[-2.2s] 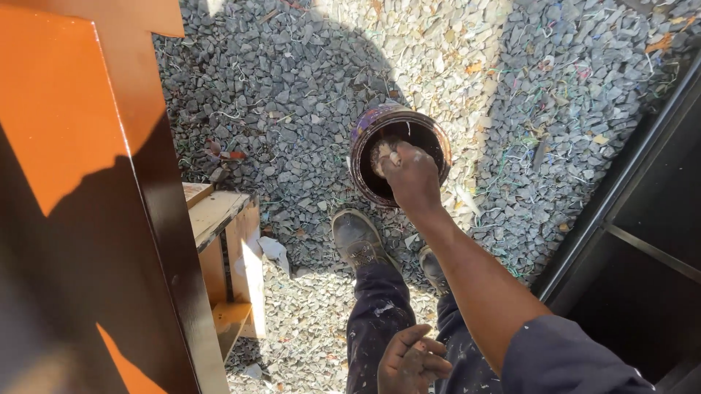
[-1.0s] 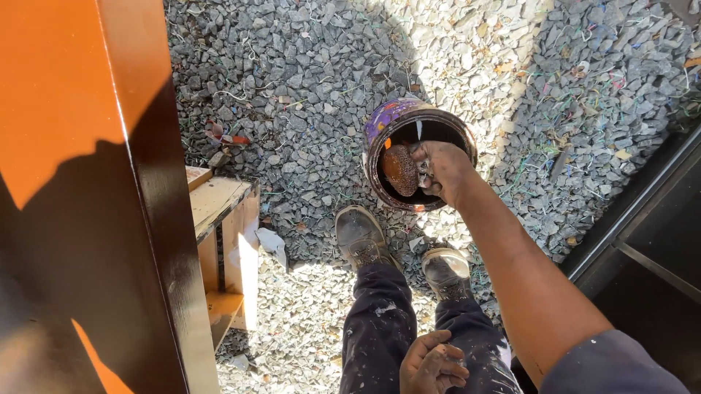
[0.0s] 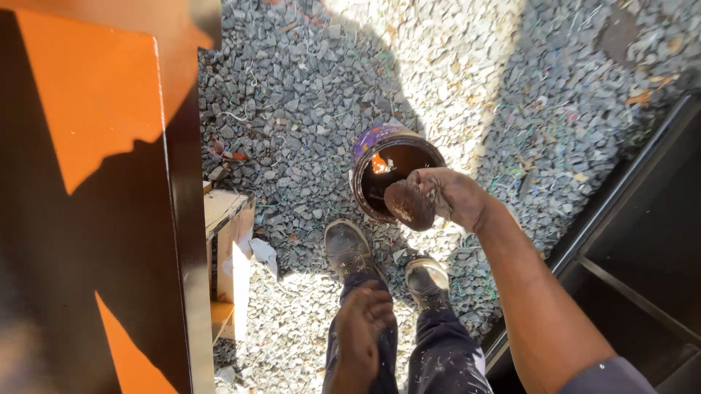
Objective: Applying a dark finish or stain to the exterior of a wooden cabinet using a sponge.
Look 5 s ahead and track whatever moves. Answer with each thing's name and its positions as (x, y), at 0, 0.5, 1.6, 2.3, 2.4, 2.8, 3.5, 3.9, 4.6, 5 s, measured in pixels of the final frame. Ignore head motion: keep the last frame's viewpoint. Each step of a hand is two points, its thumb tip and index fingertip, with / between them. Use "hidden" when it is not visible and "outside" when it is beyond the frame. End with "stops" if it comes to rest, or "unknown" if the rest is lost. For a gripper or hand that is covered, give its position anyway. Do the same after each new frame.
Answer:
stain-soaked sponge: (410, 205) (415, 179) (475, 284) (307, 358) (293, 343) (231, 253) outside (201, 119) (221, 352) (213, 144)
open purple can of stain: (396, 173) (397, 175) (465, 138) stops
left hand: (373, 293)/(380, 286) (358, 191)/(352, 197) (407, 299)/(409, 277) outside outside outside outside outside outside outside/(308, 387)
right hand: (420, 189)/(413, 188) (428, 173)/(416, 173) (513, 236)/(447, 234) outside/(315, 300) (311, 389)/(315, 299) (235, 254)/(249, 232) outside (221, 99)/(227, 113) (239, 340)/(234, 341) (237, 121)/(223, 128)

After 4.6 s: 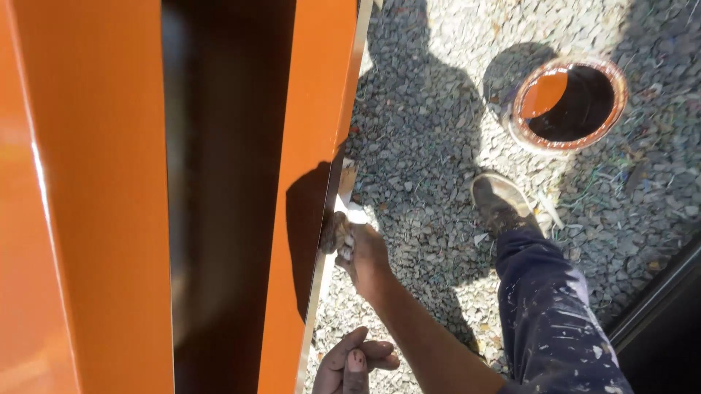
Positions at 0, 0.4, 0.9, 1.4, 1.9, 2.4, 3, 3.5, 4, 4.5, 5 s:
stain-soaked sponge: (335, 234) (370, 55) outside outside outside outside (399, 21) (318, 208) (326, 243) (320, 195) outside
left hand: (354, 355)/(364, 328) (412, 227)/(418, 204) (411, 181)/(418, 166) (415, 174)/(431, 160) (414, 191)/(427, 180) (410, 224)/(438, 230) (391, 286)/(419, 277) (365, 377)/(393, 371) outside outside outside
right hand: (349, 228)/(345, 229) (388, 42)/(379, 44) outside outside outside outside (414, 25)/(419, 14) (309, 207)/(309, 200) (336, 237)/(335, 239) (327, 174)/(326, 184) outside

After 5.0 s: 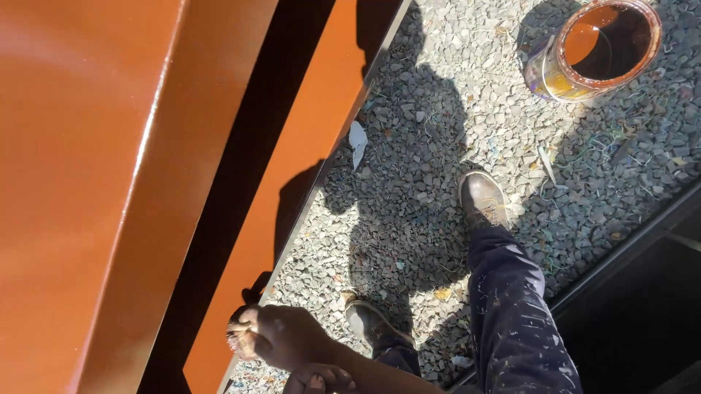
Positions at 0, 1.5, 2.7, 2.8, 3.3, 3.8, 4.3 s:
stain-soaked sponge: (241, 332) (300, 177) (561, 143) (572, 137) (587, 138) (608, 138) (504, 289)
open purple can of stain: (597, 49) (597, 49) (597, 49) (597, 49) (597, 49) (595, 83) (483, 229)
left hand: (320, 373)/(336, 383) outside (494, 185)/(494, 187) (525, 161)/(525, 164) (567, 160)/(569, 164) (526, 196)/(532, 198) (368, 346)/(372, 337)
right hand: (249, 332)/(242, 315) (300, 174)/(308, 161) (580, 120)/(602, 127) (578, 118)/(589, 120) (576, 131)/(576, 106) (607, 111)/(606, 94) (491, 262)/(501, 241)

